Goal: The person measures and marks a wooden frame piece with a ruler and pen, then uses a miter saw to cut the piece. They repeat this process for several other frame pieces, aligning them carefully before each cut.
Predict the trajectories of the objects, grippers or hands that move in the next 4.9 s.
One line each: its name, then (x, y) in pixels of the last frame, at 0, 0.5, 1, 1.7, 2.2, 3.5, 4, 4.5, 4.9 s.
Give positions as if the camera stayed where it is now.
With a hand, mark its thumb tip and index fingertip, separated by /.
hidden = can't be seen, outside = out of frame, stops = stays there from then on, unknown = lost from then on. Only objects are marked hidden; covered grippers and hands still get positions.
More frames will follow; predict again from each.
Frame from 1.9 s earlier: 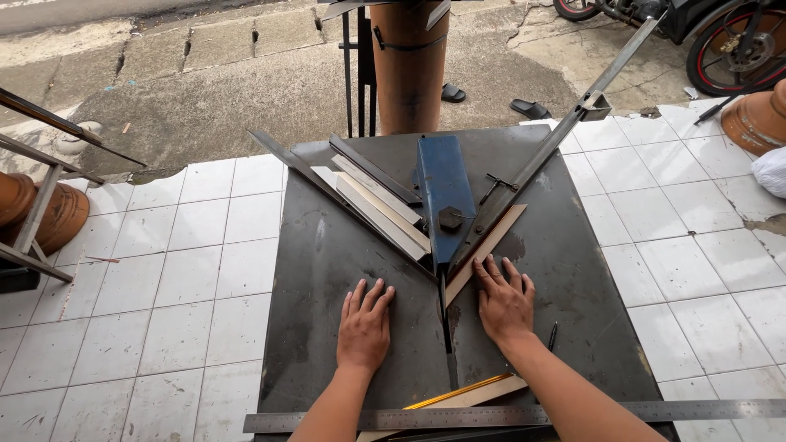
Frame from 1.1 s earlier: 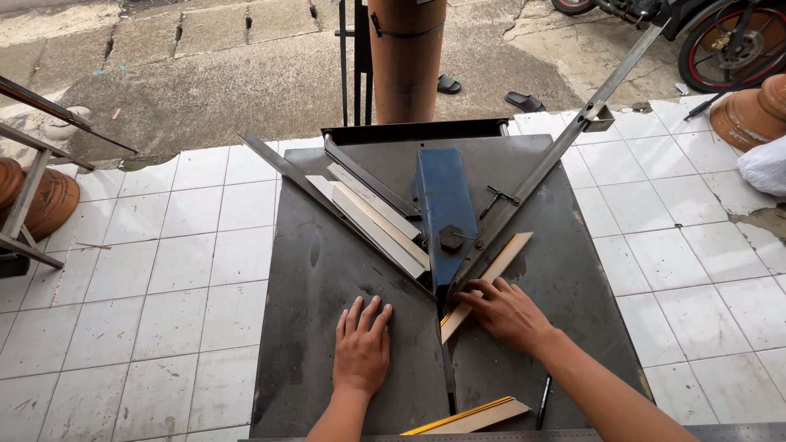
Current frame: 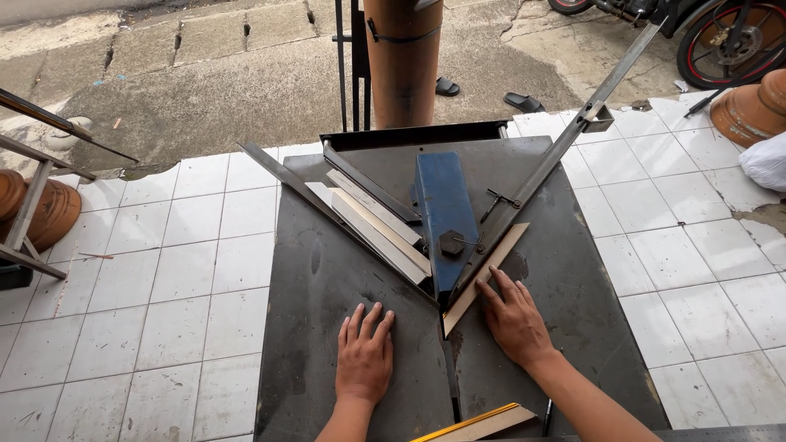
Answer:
mitered wooden frame piece with gold edge: (485, 277) (485, 275) (485, 273) (481, 248) (484, 276) stops
dark metal sliding miter saw table with blue guard: (447, 298) (447, 298) (446, 295) (444, 269) (446, 298) stops
left hand: (388, 334)/(391, 312) (387, 334)/(392, 311) (387, 333)/(391, 310) (384, 304)/(389, 284) (387, 336)/(391, 314) stops
right hand: (486, 305)/(478, 278) (479, 310)/(479, 275) (479, 309)/(478, 275) (481, 282)/(473, 249) (479, 309)/(476, 277) stops

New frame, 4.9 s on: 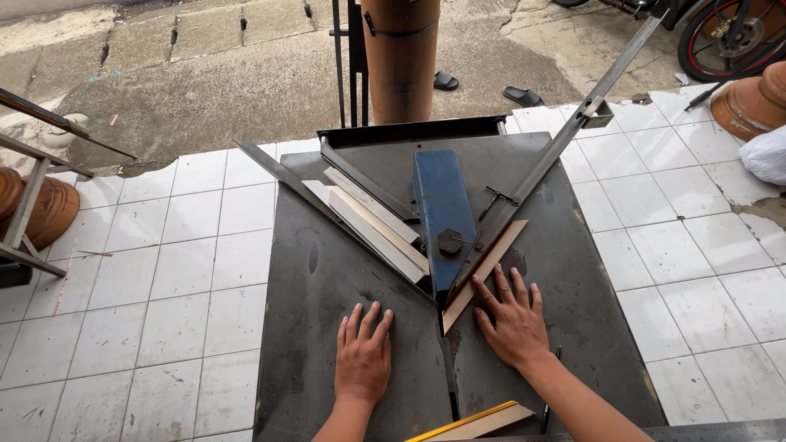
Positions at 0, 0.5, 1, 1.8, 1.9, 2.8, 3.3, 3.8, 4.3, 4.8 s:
mitered wooden frame piece with gold edge: (484, 274) (484, 269) (478, 239) (486, 291) (487, 295) (486, 285) (482, 276) (483, 275) (481, 271) (476, 234)
dark metal sliding miter saw table with blue guard: (446, 296) (447, 290) (441, 259) (445, 297) (445, 297) (445, 297) (445, 297) (445, 297) (445, 292) (440, 253)
left hand: (387, 335)/(391, 312) (386, 330)/(390, 307) (382, 295)/(388, 276) (387, 335)/(391, 312) (387, 335)/(391, 312) (387, 336)/(391, 313) (386, 335)/(390, 312) (385, 336)/(390, 312) (386, 330)/(390, 307) (382, 290)/(389, 273)
right hand: (477, 309)/(474, 275) (477, 304)/(472, 269) (470, 271)/(466, 240) (477, 313)/(461, 296) (480, 314)/(466, 300) (483, 295)/(483, 283) (472, 311)/(473, 275) (470, 311)/(475, 273) (471, 306)/(473, 268) (464, 268)/(465, 235)

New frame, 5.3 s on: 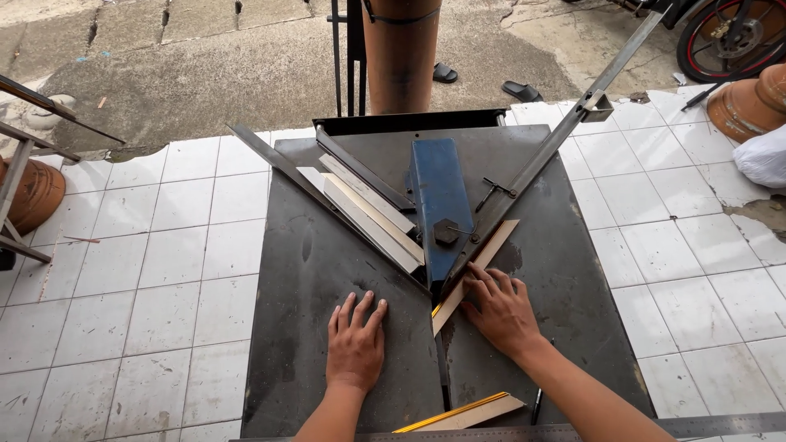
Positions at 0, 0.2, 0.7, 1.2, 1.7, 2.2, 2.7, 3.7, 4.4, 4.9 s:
mitered wooden frame piece with gold edge: (474, 275) (482, 291) (481, 287) (475, 282) (481, 264) stops
right hand: (463, 304)/(466, 278) (469, 310)/(463, 287) (479, 305)/(472, 295) (471, 290)/(465, 280) (484, 288)/(481, 258) (467, 307)/(469, 272) (467, 306)/(470, 272) (465, 307)/(469, 271) (466, 307)/(470, 272) (478, 303)/(469, 269)

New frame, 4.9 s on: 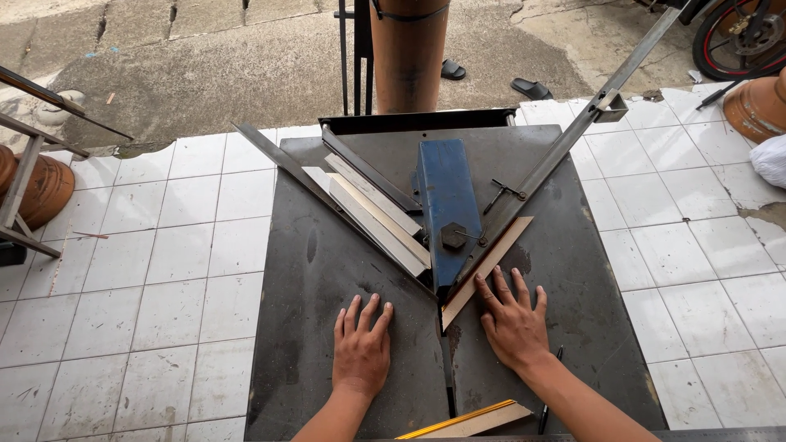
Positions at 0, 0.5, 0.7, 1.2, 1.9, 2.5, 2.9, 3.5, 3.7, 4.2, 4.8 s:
mitered wooden frame piece with gold edge: (486, 271) (481, 225) (483, 245) (488, 272) (491, 284) (490, 277) (487, 273) (487, 274) (485, 268) (481, 231) (488, 278)
dark metal sliding miter saw table with blue guard: (448, 290) (443, 243) (447, 262) (449, 291) (449, 291) (449, 291) (449, 291) (449, 291) (446, 288) (444, 248) (448, 294)
left hand: (386, 327)/(390, 303) (379, 279)/(389, 260) (381, 301)/(390, 279) (383, 330)/(391, 306) (384, 330)/(392, 306) (385, 330)/(392, 307) (384, 331)/(390, 307) (385, 332)/(390, 307) (384, 325)/(390, 301) (381, 289)/(389, 268) (384, 333)/(390, 308)
right hand: (486, 308)/(477, 274) (482, 264)/(471, 232) (482, 284)/(473, 250) (480, 309)/(471, 283) (482, 317)/(475, 306) (483, 307)/(479, 279) (474, 306)/(475, 273) (475, 307)/(472, 274) (475, 301)/(471, 269) (469, 265)/(465, 236) (472, 307)/(475, 282)

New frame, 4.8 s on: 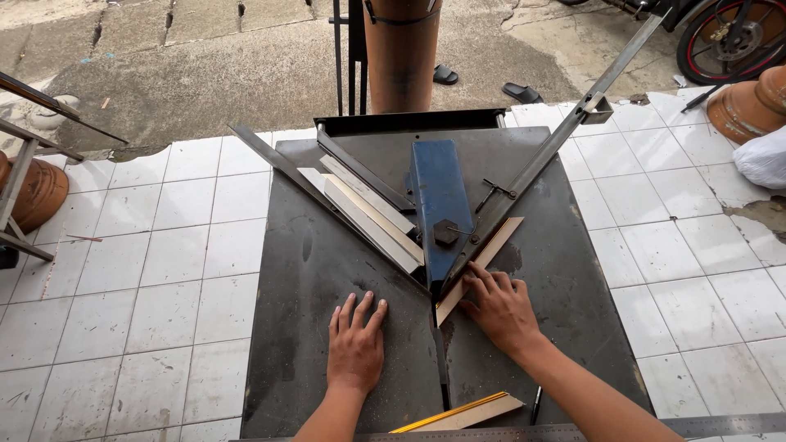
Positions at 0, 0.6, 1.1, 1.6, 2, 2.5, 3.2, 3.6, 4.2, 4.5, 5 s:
mitered wooden frame piece with gold edge: (479, 270) (484, 280) (480, 264) (476, 267) (477, 267) (476, 267) (476, 267) (474, 242) (476, 256) (483, 271) (485, 281)
dark metal sliding miter saw table with blue guard: (441, 286) (441, 286) (441, 286) (441, 286) (441, 286) (441, 286) (440, 286) (438, 258) (439, 273) (440, 283) (440, 283)
left hand: (378, 325)/(384, 300) (379, 323)/(384, 299) (378, 324)/(384, 300) (377, 324)/(383, 300) (378, 325)/(383, 300) (377, 324)/(384, 300) (377, 324)/(384, 300) (377, 297)/(383, 275) (378, 310)/(383, 287) (379, 323)/(384, 298) (378, 322)/(383, 298)
right hand: (463, 299)/(466, 274) (476, 300)/(470, 292) (466, 299)/(468, 266) (464, 303)/(464, 267) (464, 304)/(464, 268) (463, 304)/(464, 268) (463, 304)/(464, 267) (465, 276)/(460, 242) (466, 289)/(461, 255) (471, 298)/(466, 268) (484, 295)/(479, 288)

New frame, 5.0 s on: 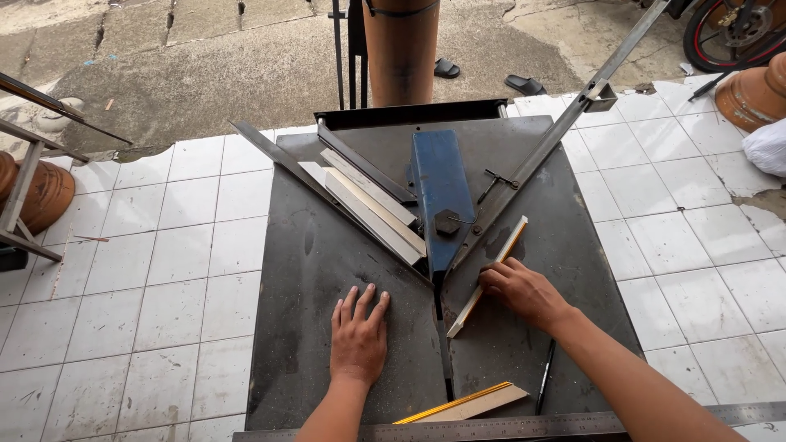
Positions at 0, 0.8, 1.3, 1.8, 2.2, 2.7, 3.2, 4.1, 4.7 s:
mitered wooden frame piece with gold edge: (488, 276) (486, 256) (480, 259) (479, 259) (479, 259) (480, 260) (472, 221) (475, 247) (474, 239)
dark metal sliding miter saw table with blue guard: (442, 277) (442, 277) (442, 277) (442, 277) (442, 277) (444, 280) (437, 239) (439, 265) (439, 256)
left hand: (381, 319)/(386, 294) (381, 320)/(386, 295) (381, 319)/(386, 295) (381, 320)/(385, 295) (381, 319)/(385, 294) (382, 320)/(387, 295) (379, 277)/(382, 256) (379, 304)/(385, 281) (380, 295)/(385, 273)
right hand: (487, 290)/(482, 283) (474, 287)/(482, 254) (467, 296)/(467, 264) (465, 295)/(467, 262) (465, 296)/(467, 262) (465, 296)/(467, 263) (458, 254)/(460, 225) (462, 281)/(463, 249) (462, 271)/(462, 240)

